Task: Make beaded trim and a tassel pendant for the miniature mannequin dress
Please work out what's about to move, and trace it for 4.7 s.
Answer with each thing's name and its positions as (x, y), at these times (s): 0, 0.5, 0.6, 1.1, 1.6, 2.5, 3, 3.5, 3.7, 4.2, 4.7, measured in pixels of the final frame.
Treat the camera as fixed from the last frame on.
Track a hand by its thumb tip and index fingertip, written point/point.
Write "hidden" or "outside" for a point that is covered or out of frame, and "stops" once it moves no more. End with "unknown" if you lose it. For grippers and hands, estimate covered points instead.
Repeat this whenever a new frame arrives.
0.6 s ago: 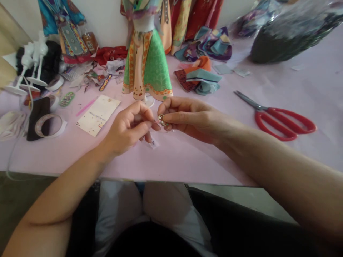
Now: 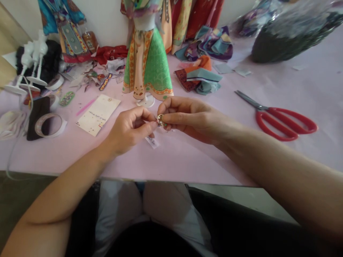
gold charm pendant with pink tassel: (160, 120) (160, 119) (160, 118) (153, 128) (156, 127) (155, 125) stops
left hand: (160, 126)/(153, 124) (153, 126)/(149, 125) (152, 125)/(148, 125) (154, 125)/(149, 125) (156, 127)/(152, 127) (153, 123)/(149, 124) (151, 124)/(147, 123) stops
right hand: (158, 122)/(161, 117) (157, 120)/(161, 117) (157, 118)/(161, 116) (154, 123)/(160, 125) (157, 125)/(163, 127) (153, 122)/(161, 125) (155, 115)/(163, 117) (158, 108)/(168, 113) (154, 118)/(163, 120) (153, 117)/(164, 122) (156, 114)/(164, 112)

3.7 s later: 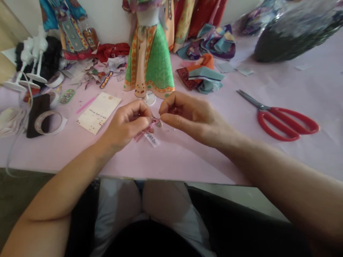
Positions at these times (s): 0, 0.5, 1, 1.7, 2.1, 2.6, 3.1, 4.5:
gold charm pendant with pink tassel: (155, 123) (156, 123) (157, 122) (160, 116) (160, 117) (159, 118) (157, 120) (194, 111)
left hand: (149, 122)/(147, 122) (149, 121)/(146, 120) (150, 120)/(146, 120) (150, 124)/(148, 124) (150, 121)/(146, 121) (145, 118)/(141, 119) (151, 114)/(147, 115) (199, 117)/(187, 105)
right hand: (156, 116)/(165, 118) (155, 115)/(166, 121) (157, 112)/(165, 110) (160, 104)/(167, 108) (166, 118)/(172, 112) (167, 93)/(178, 100) (172, 96)/(177, 94) (192, 68)/(208, 75)

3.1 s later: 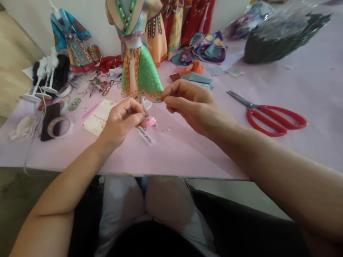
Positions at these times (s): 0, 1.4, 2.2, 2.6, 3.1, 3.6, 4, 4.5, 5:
gold charm pendant with pink tassel: (148, 121) (176, 112) (170, 104) (170, 114) (178, 112) (173, 124) (172, 127) (163, 125) (164, 121)
white printed tape strip: (145, 136) (145, 136) (145, 136) (145, 136) (145, 136) (146, 137) (150, 141) (141, 113) (150, 106)
left hand: (143, 116)/(139, 117) (180, 117)/(171, 107) (172, 111)/(168, 104) (171, 112)/(166, 109) (150, 116)/(150, 110) (146, 134)/(148, 135) (146, 137)/(145, 137) (150, 113)/(144, 110) (150, 102)/(154, 103)
right hand: (160, 101)/(164, 98) (171, 78)/(183, 83) (166, 89)/(179, 89) (171, 86)/(182, 86) (176, 82)/(187, 87) (162, 99)/(175, 101) (162, 104)/(170, 105) (159, 109)/(165, 107) (163, 104)/(166, 103)

